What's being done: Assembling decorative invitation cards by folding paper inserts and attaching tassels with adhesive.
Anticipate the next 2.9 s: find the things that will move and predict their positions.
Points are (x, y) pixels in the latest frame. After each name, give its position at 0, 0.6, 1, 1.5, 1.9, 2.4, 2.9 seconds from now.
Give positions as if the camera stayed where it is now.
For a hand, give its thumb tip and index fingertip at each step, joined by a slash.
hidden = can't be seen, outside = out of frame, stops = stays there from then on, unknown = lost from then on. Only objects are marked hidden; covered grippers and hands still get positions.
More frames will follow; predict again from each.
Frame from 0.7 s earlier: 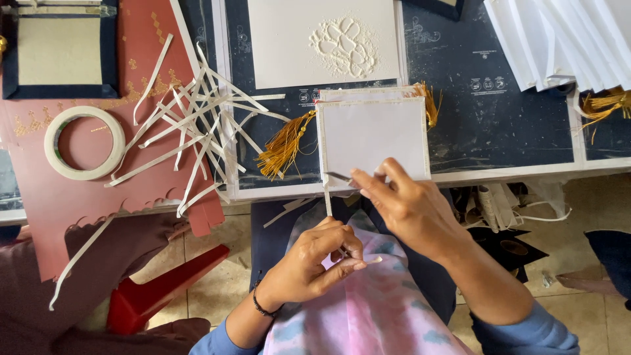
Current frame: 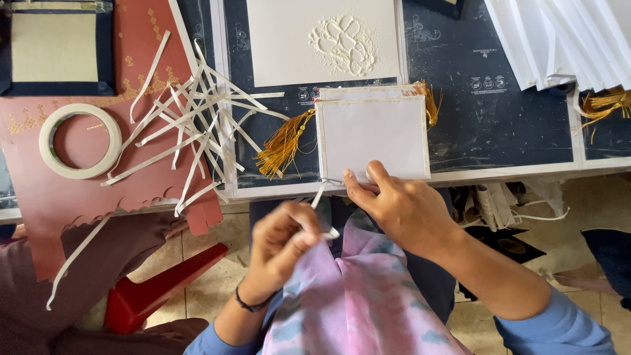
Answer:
craft knife with pink handle: (365, 186) (365, 185) (465, 131) (469, 130) stops
white tape backing strip: (314, 207) (124, 154) hidden hidden hidden hidden hidden
white card with taped edges and gold tassel: (372, 138) (372, 136) (373, 137) (374, 128) (374, 127) (374, 126) (376, 121)
left hand: (315, 234)/(312, 237) (147, 149)/(126, 142) (299, 180)/(285, 141) (342, 172)/(330, 153) (347, 173)/(331, 154) (342, 173)/(329, 154) (339, 169)/(332, 149)
right hand: (377, 190)/(349, 177) (366, 186)/(352, 175) (457, 140)/(464, 123) (409, 91)/(409, 64) (341, 63)/(353, 25) (406, 25)/(383, 39) (357, 184)/(341, 160)

